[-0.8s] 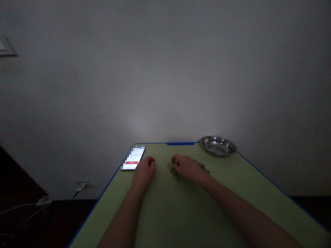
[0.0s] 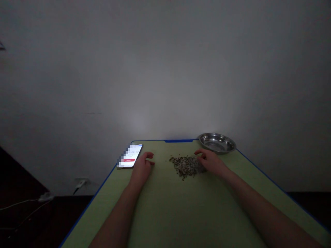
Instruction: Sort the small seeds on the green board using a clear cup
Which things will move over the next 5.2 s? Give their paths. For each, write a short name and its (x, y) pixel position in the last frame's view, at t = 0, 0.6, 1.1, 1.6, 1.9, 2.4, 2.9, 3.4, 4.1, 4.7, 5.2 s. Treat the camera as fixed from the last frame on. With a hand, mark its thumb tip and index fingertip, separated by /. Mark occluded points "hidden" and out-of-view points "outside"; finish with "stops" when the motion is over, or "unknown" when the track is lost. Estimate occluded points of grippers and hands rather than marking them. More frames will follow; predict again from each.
clear semicircular plastic scraper: (200, 165) (184, 167) (198, 164) (204, 164) (208, 158) (204, 161) (191, 166) (198, 158) (197, 171) (205, 158) (206, 155)
left hand: (147, 162)/(153, 156) (150, 161)/(154, 158) (151, 161)/(155, 159) (151, 161)/(156, 159) (152, 161)/(156, 160) (152, 162)/(156, 160) (153, 162)/(157, 160) (154, 162)/(158, 160) stops
right hand: (199, 157)/(195, 155) (186, 160)/(185, 157) (198, 158)/(197, 156) (205, 158)/(203, 154) (208, 151)/(206, 149) (203, 155)/(204, 157) (191, 161)/(192, 163) (200, 154)/(199, 155) (195, 163)/(192, 164) (206, 153)/(206, 154) (207, 151)/(205, 149)

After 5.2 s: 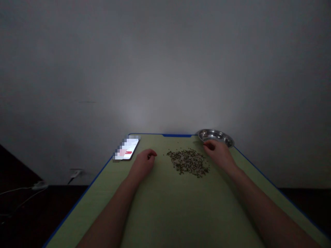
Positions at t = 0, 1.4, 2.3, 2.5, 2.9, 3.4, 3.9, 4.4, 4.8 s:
clear semicircular plastic scraper: (204, 151) (174, 149) (166, 165) (166, 165) (189, 139) (192, 144) (186, 140) (196, 143) (195, 146)
left hand: (152, 157)/(156, 156) (151, 153)/(155, 153) stops
right hand: (205, 146)/(203, 145) (173, 146)/(172, 146) (169, 160)/(162, 162) (169, 158)/(163, 160) (189, 137)/(185, 136) (196, 142)/(194, 140) (189, 139)/(186, 138) (201, 143)/(198, 141) (198, 144)/(196, 143)

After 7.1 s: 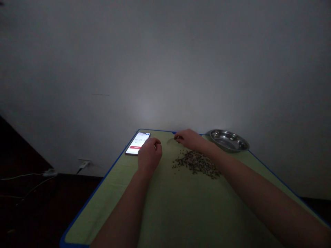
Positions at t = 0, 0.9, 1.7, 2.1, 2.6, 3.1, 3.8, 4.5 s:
clear semicircular plastic scraper: (176, 143) (170, 159) (182, 164) (193, 167) (198, 169) (197, 170) (197, 171) (190, 170)
right hand: (178, 140)/(174, 140) (174, 156)/(170, 158) (184, 159)/(180, 162) (192, 164)/(187, 166) (196, 166)/(191, 167) (196, 167)/(191, 169) (197, 168)/(192, 171) (191, 166)/(187, 168)

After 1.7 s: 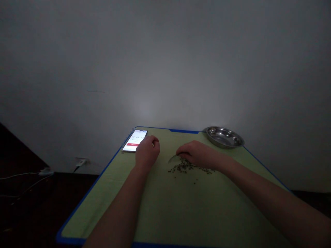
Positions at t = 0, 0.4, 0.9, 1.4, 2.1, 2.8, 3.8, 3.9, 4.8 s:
clear semicircular plastic scraper: (178, 160) (190, 162) (194, 164) (193, 166) (193, 166) (187, 166) (173, 168) (173, 172) (190, 182)
pile of small mixed seeds: (193, 164) (192, 162) (192, 160) (192, 160) (192, 160) (192, 160) (196, 158) stops
right hand: (181, 155)/(176, 158) (189, 159)/(184, 161) (193, 161)/(187, 163) (193, 162)/(188, 164) (193, 163)/(189, 166) (188, 162)/(184, 163) (173, 163)/(167, 164) (172, 165)/(166, 167) (188, 174)/(181, 176)

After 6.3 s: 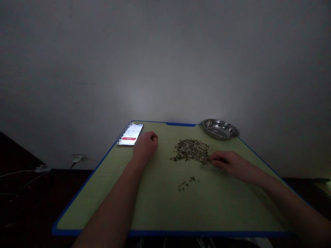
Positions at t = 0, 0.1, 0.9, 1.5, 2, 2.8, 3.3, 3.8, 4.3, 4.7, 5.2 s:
clear semicircular plastic scraper: (214, 167) (213, 170) (185, 183) (194, 203) (198, 216) (200, 219) (212, 201) (212, 214) (221, 188) (210, 179) (192, 149)
right hand: (212, 163)/(212, 168) (211, 165)/(211, 171) (183, 175)/(180, 177) (189, 192)/(186, 194) (193, 203)/(188, 204) (196, 210)/(193, 213) (208, 191)/(208, 197) (207, 204)/(206, 208) (220, 183)/(218, 187) (208, 174)/(203, 175) (192, 145)/(190, 146)

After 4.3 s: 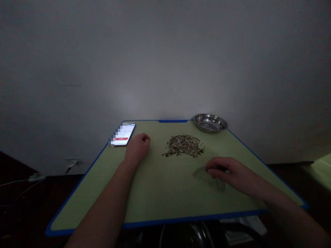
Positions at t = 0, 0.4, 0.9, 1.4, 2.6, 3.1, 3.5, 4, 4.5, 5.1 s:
clear semicircular plastic scraper: (209, 178) (199, 171) (184, 144) (184, 139) (186, 138) (183, 140) (187, 144) (211, 148) (190, 148) (186, 137)
right hand: (208, 173)/(207, 178) (197, 166)/(194, 168) (183, 141)/(182, 142) (183, 135)/(183, 137) (186, 135)/(184, 135) (183, 136)/(180, 136) (188, 141)/(185, 142) (206, 145)/(205, 148) (188, 144)/(185, 146) (185, 132)/(183, 133)

